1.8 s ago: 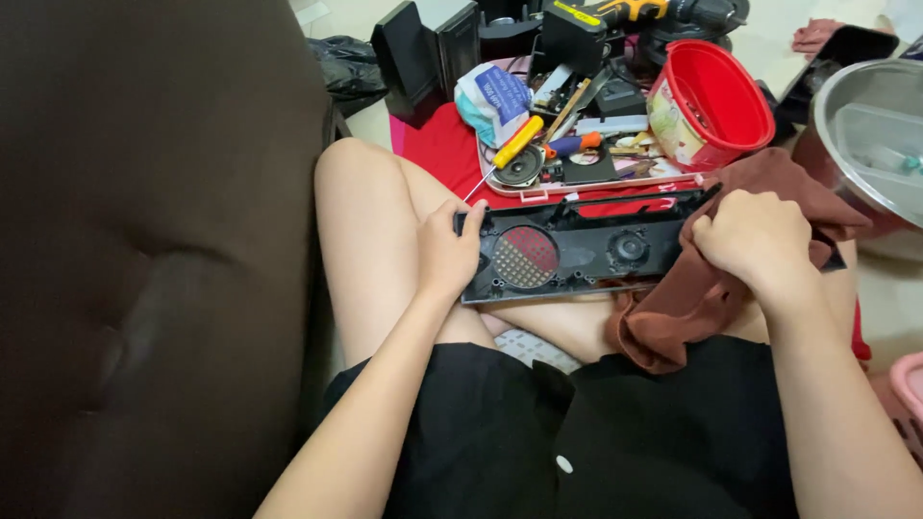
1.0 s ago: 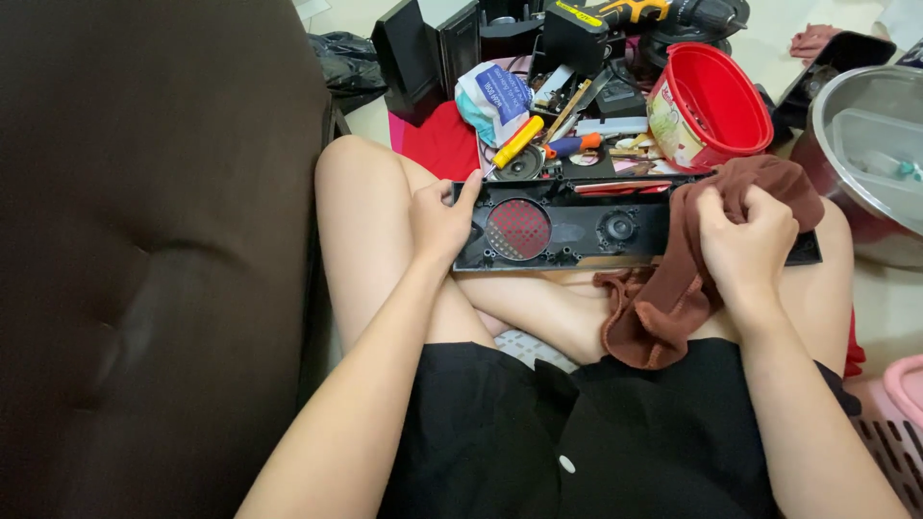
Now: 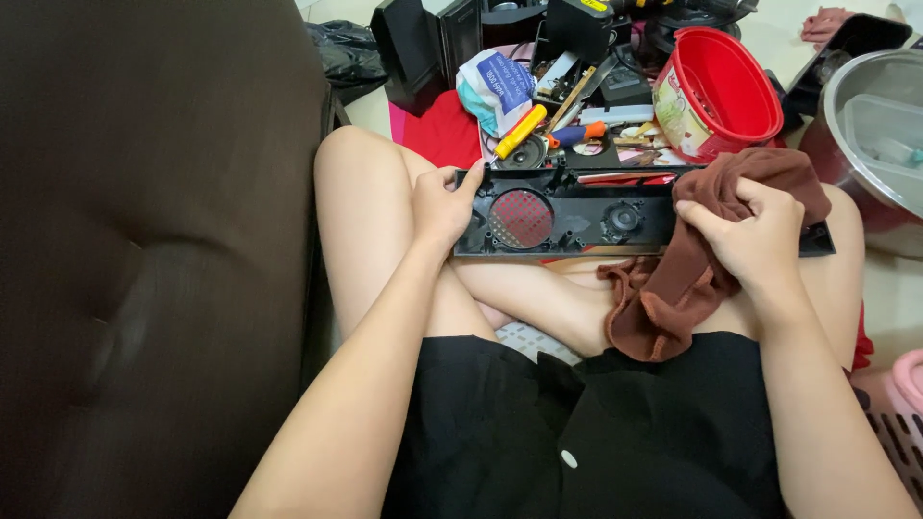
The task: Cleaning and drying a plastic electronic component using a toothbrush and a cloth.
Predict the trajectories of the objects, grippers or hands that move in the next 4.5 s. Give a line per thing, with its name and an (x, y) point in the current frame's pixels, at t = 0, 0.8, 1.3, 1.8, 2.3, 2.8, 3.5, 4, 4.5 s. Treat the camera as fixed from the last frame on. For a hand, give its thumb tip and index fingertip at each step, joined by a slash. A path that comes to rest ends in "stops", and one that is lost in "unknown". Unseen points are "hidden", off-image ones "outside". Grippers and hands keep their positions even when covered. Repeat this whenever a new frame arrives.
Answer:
right hand: (689, 205)/(715, 209) (690, 205)/(714, 210) (707, 213)/(715, 210) (698, 207)/(724, 218) (697, 206)/(723, 218) (697, 207)/(718, 211) (724, 193)/(732, 193) (702, 202)/(713, 203) (704, 202)/(715, 203)

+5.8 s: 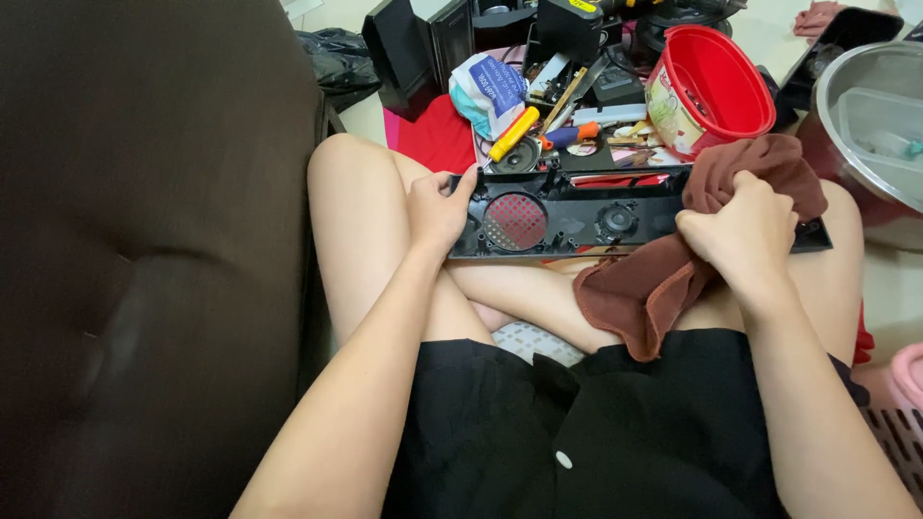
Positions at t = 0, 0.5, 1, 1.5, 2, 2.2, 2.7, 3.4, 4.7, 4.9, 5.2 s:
brown cloth: (692, 248) (691, 249) (707, 240) (612, 249) (509, 261) stops
right hand: (694, 217)/(721, 216) (691, 227)/(727, 224) (735, 195)/(753, 179) (616, 200)/(609, 160) (483, 227)/(507, 204) (480, 227)/(502, 197) (479, 224)/(499, 195) (481, 229)/(499, 191) (480, 227)/(500, 197) stops

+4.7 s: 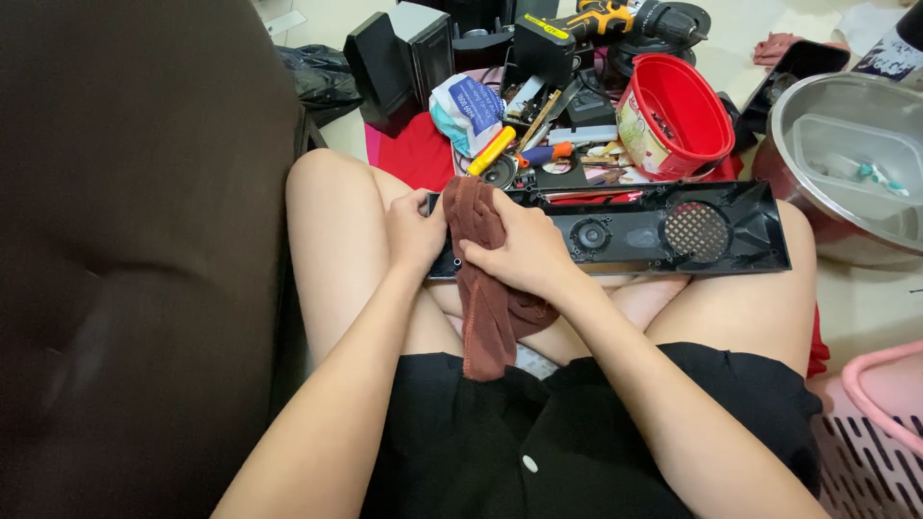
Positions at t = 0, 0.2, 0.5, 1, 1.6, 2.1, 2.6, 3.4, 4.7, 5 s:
black plastic speaker panel: (598, 232) (598, 233) (599, 234) (603, 239) (604, 233) (612, 235) (615, 235) (614, 230) (614, 237) (616, 239)
brown cloth: (487, 280) (489, 281) (488, 281) (496, 274) (505, 278) (509, 280) (511, 278) (511, 277) (528, 266) (523, 261)
left hand: (448, 191)/(446, 213) (447, 191)/(446, 212) (448, 190)/(446, 213) (459, 194)/(453, 218) (452, 207)/(446, 222) (380, 255)/(360, 249) (401, 255)/(380, 243) (415, 251)/(411, 236) (429, 261)/(422, 238) (437, 265)/(422, 243)
right hand: (457, 247)/(477, 218) (459, 246)/(477, 217) (459, 247)/(477, 219) (474, 235)/(513, 228) (482, 235)/(526, 239) (489, 238)/(529, 243) (491, 235)/(531, 242) (494, 237)/(531, 242) (518, 235)/(552, 238) (507, 261)/(538, 233)

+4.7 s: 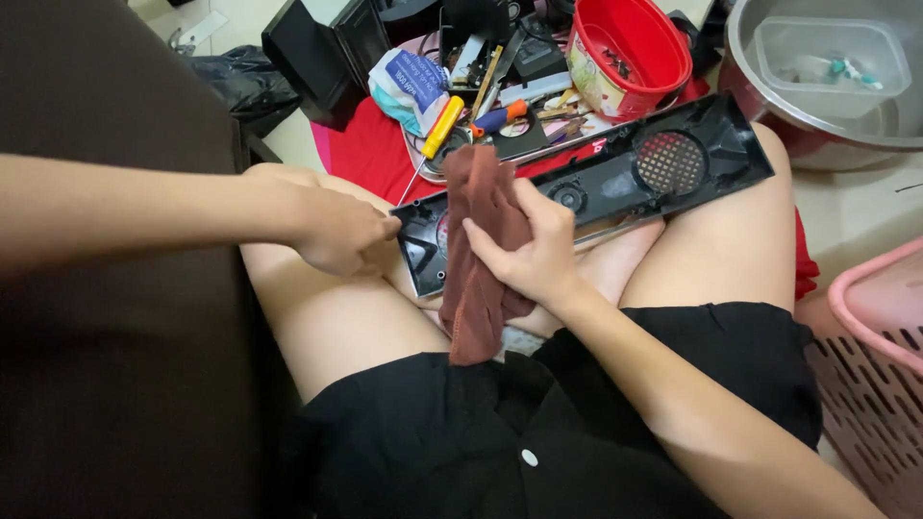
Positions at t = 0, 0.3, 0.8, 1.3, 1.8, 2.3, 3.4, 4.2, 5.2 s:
black plastic speaker panel: (571, 196) (576, 198) (564, 194) (580, 180) (566, 199) (585, 202) (572, 202) (572, 205) (565, 191)
brown cloth: (477, 252) (475, 245) (459, 264) (483, 240) (458, 267) (510, 297) (675, 171) (659, 200) (879, 199)
left hand: (377, 263)/(370, 236) (389, 264)/(371, 241) (415, 230)/(400, 209) (440, 222)/(420, 214) (432, 232)/(419, 236) (454, 249)/(446, 241) (469, 248)/(442, 232) (462, 240)/(439, 241) (459, 228)/(436, 223)
right hand: (460, 219)/(496, 217) (457, 249)/(484, 212) (456, 273)/(471, 247) (459, 217)/(458, 177) (460, 271)/(473, 246) (503, 281)/(505, 276) (640, 159)/(708, 127) (657, 196)/(660, 188) (864, 101)/(811, 124)

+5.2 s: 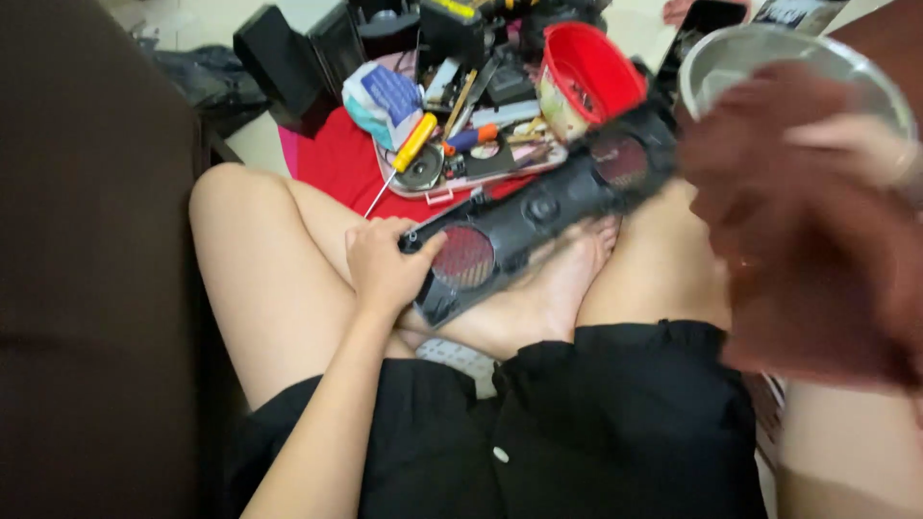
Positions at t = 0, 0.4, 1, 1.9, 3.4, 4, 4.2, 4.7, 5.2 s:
black plastic speaker panel: (542, 209) (538, 205) (539, 208) (538, 198) (580, 240) (578, 240) (575, 241) (570, 125) (486, 198)
brown cloth: (808, 231) (600, 244) (593, 243) (594, 233) (532, 257) (567, 259) (587, 256) (457, 210) (498, 229)
left hand: (441, 238)/(419, 233) (442, 240)/(423, 238) (435, 238)/(412, 199) (414, 288)/(447, 233) (414, 220)/(436, 242) (429, 223)/(444, 242) (423, 223)/(443, 239) (367, 225)/(394, 233) (318, 227)/(366, 227)
right hand: (795, 147)/(753, 164) (500, 259)/(544, 239) (494, 253)/(540, 241) (507, 229)/(551, 226) (431, 232)/(470, 220) (529, 191)/(567, 192) (558, 181)/(596, 187) (342, 236)/(364, 208) (482, 135)/(503, 134)

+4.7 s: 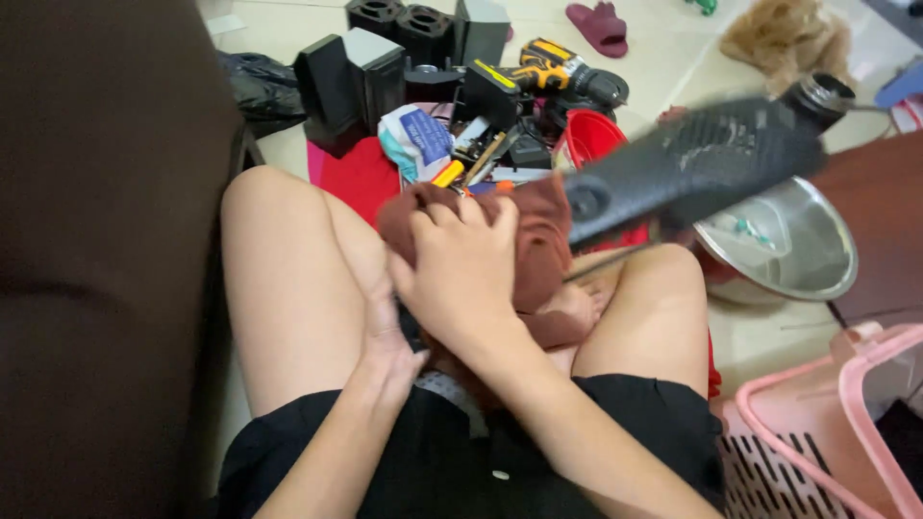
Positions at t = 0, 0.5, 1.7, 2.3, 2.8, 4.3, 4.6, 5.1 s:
black plastic speaker panel: (594, 202) (516, 248) (521, 266) (513, 270) (514, 268) (478, 220) (472, 238) (472, 235)
brown cloth: (498, 252) (518, 277) (594, 277) (560, 290) (400, 312) (612, 300) (599, 303) (609, 306)
left hand: (402, 252)/(420, 263) (362, 245)/(399, 254) (359, 244)/(372, 267) (359, 246)/(374, 263) (341, 245)/(380, 249) (373, 277)/(423, 258) (367, 283)/(414, 273) (581, 368)/(593, 311)
right hand: (392, 256)/(415, 236) (523, 195)/(536, 198) (630, 214)/(638, 235) (582, 216)/(591, 213) (353, 294)/(365, 273) (644, 280)/(657, 280) (679, 279)/(672, 278) (602, 323)/(628, 313)

